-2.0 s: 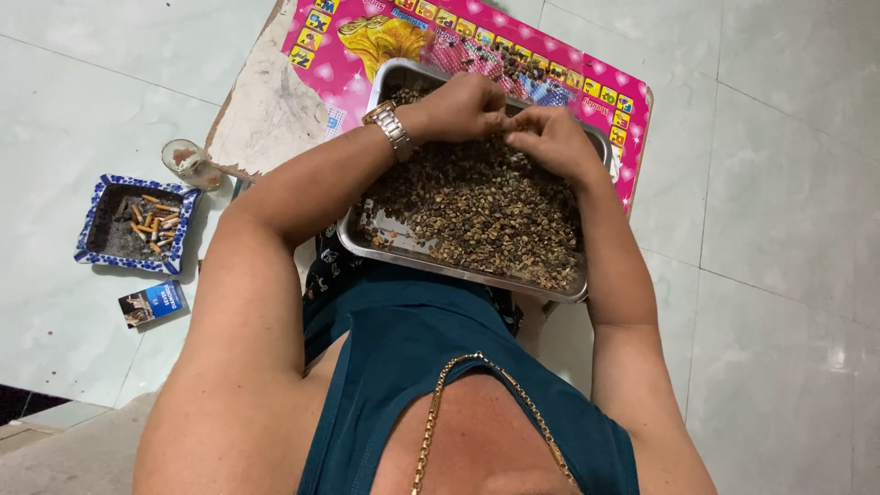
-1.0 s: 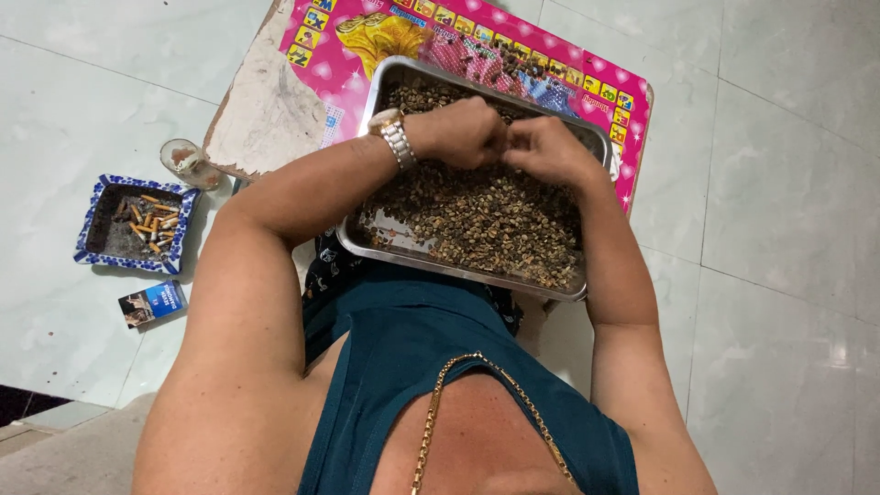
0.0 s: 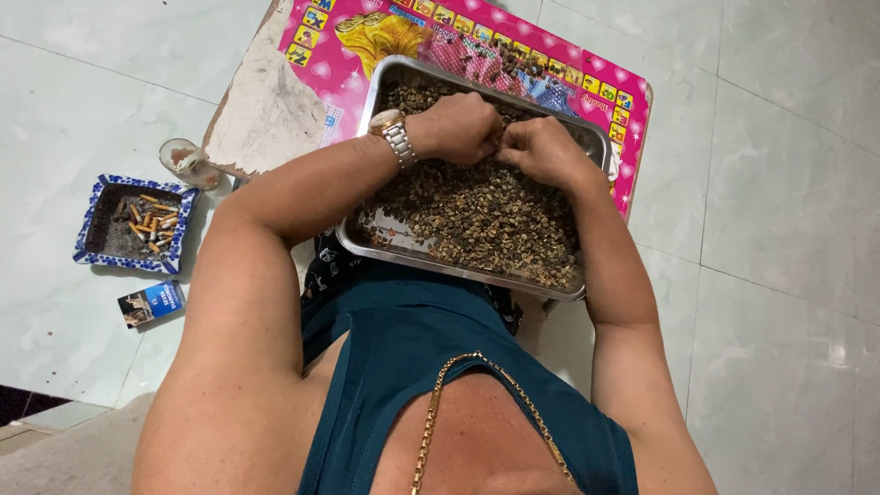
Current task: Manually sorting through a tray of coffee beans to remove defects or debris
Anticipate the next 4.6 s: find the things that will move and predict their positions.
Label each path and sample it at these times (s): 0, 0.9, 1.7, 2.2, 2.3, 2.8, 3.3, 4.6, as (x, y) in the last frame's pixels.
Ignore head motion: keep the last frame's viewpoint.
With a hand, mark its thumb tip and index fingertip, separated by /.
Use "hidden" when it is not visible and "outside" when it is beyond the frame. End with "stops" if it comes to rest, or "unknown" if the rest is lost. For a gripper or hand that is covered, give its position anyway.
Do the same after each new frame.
left hand: (490, 150)/(485, 146) (485, 147)/(491, 152) (483, 182)/(479, 166) (496, 145)/(494, 144) (509, 137)/(482, 146) (475, 215)/(475, 192) (486, 144)/(475, 140) (482, 163)/(480, 155)
right hand: (501, 163)/(503, 158) (504, 172)/(498, 154) (501, 192)/(504, 180) (506, 172)/(506, 166) (507, 161)/(504, 156) (504, 164)/(512, 158) (504, 201)/(502, 172) (532, 103)/(539, 128)

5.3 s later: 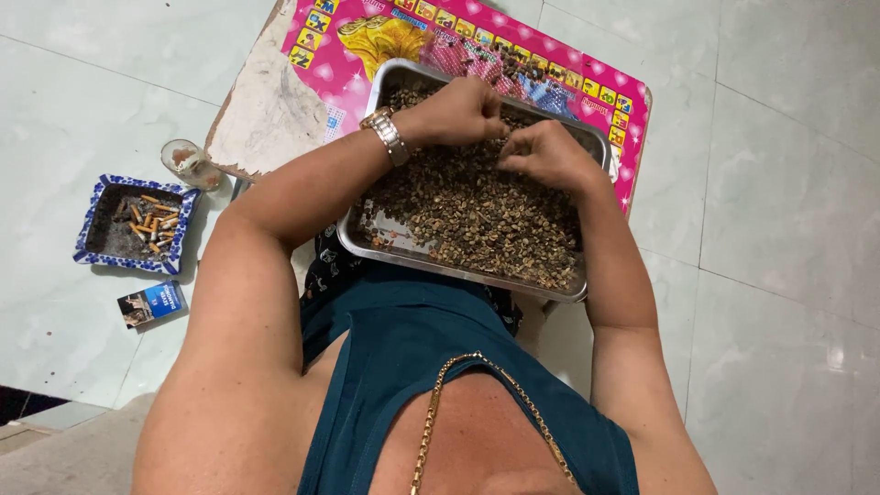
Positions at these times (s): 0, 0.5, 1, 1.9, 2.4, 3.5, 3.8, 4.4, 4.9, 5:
left hand: (500, 130)/(488, 137) (478, 160)/(480, 154) (507, 122)/(495, 130) (505, 121)/(489, 134) (484, 150)/(482, 154) (485, 145)/(482, 145) (488, 133)/(482, 139) (510, 127)/(487, 128) (478, 166)/(472, 164) (487, 161)/(484, 160)
right hand: (504, 171)/(502, 166) (512, 142)/(531, 153) (528, 118)/(528, 121) (529, 130)/(527, 145) (504, 185)/(499, 171) (505, 186)/(500, 168) (503, 170)/(502, 167) (535, 130)/(534, 134) (499, 182)/(502, 175) (499, 173)/(505, 169)

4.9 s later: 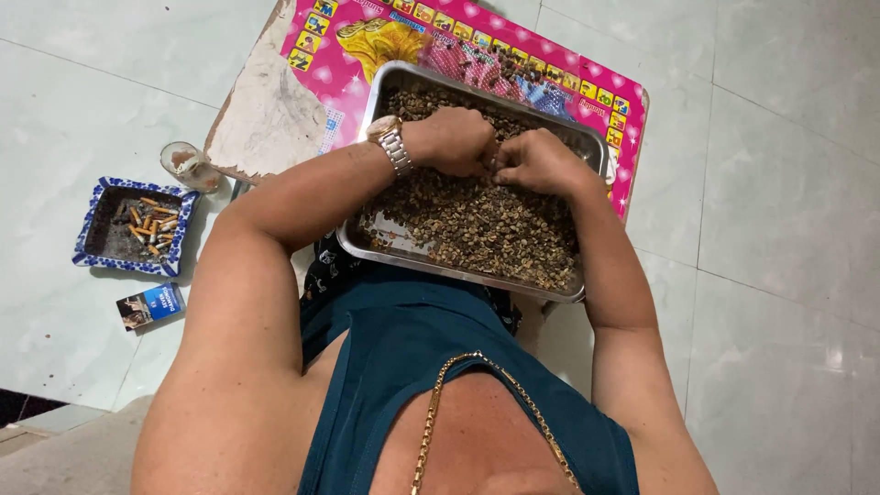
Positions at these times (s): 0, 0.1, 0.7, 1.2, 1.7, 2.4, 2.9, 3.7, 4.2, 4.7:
left hand: (478, 168)/(472, 166) (487, 163)/(484, 162) (479, 164)/(479, 166) (480, 157)/(472, 152) (497, 115)/(486, 133) (497, 155)/(489, 152) (488, 159)/(486, 147) (512, 122)/(492, 130) (477, 165)/(478, 166) (498, 119)/(488, 133)
right hand: (498, 184)/(502, 177) (499, 176)/(505, 171) (532, 152)/(525, 158) (507, 168)/(510, 165) (504, 175)/(500, 172) (503, 166)/(504, 164) (520, 144)/(515, 141) (530, 118)/(539, 131) (523, 132)/(518, 137) (505, 173)/(499, 172)

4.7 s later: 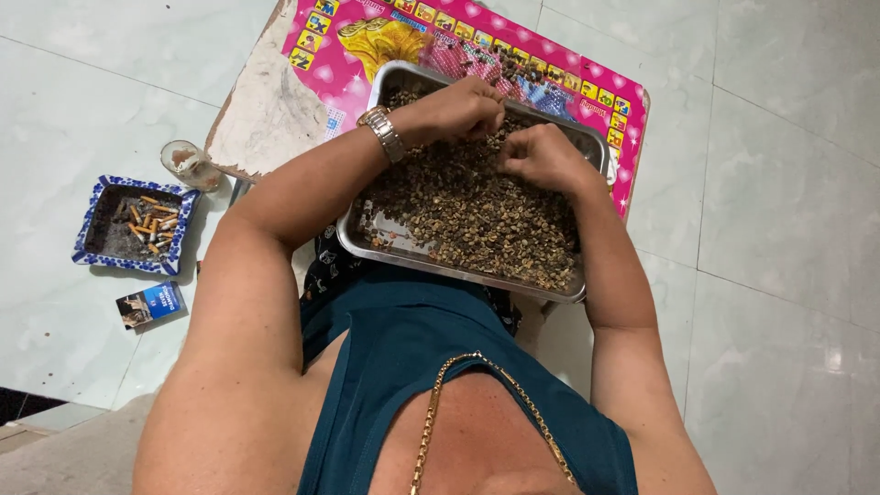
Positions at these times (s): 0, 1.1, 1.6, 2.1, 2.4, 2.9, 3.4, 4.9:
left hand: (498, 119)/(488, 133) (486, 128)/(487, 139) (524, 65)/(500, 71) (439, 155)/(416, 163) (308, 319)/(301, 322) (289, 277)/(297, 284) (277, 315)/(279, 315) (455, 167)/(452, 163)
right hand: (505, 173)/(499, 171) (506, 152)/(510, 155) (539, 88)/(540, 90) (615, 222)/(610, 213) (539, 369)/(538, 380) (504, 338)/(504, 346) (485, 349)/(484, 359) (484, 164)/(488, 156)

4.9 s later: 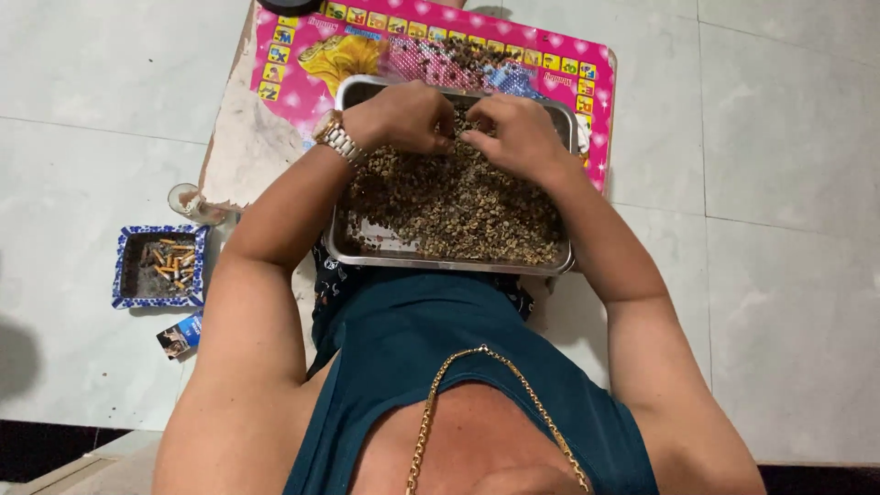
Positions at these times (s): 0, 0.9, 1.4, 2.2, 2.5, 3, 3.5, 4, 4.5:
left hand: (441, 141)/(438, 138) (446, 116)/(446, 121) (441, 122)/(438, 127) (442, 98)/(436, 117) (451, 140)/(440, 130) (446, 119)/(446, 122) (443, 126)/(439, 126) (446, 128)/(441, 128) (445, 130)/(443, 134)
right hand: (470, 132)/(472, 123) (481, 118)/(476, 115) (474, 133)/(469, 124) (478, 119)/(473, 116) (473, 139)/(472, 127) (474, 118)/(473, 115) (486, 116)/(477, 112) (470, 141)/(475, 135) (473, 127)/(466, 124)

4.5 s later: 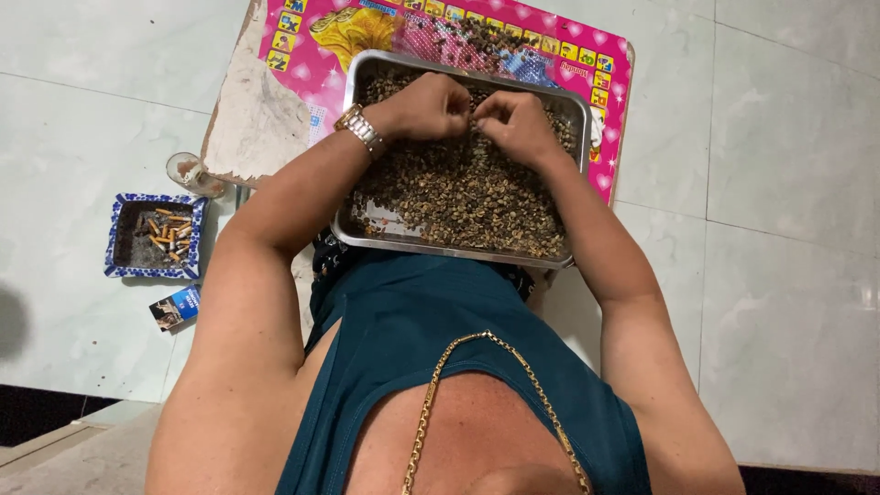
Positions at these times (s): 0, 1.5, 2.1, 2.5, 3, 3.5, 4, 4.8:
left hand: (458, 127)/(456, 132) (449, 138)/(453, 136) (469, 121)/(446, 131) (456, 138)/(454, 129) (460, 121)/(457, 121) (459, 125)/(453, 127) (455, 152)/(451, 143) (455, 140)/(457, 137)
right hand: (486, 126)/(479, 123) (481, 140)/(489, 136) (480, 127)/(483, 136) (470, 140)/(477, 129) (478, 127)/(485, 128) (476, 149)/(481, 144) (469, 155)/(482, 137) (475, 134)/(488, 136)

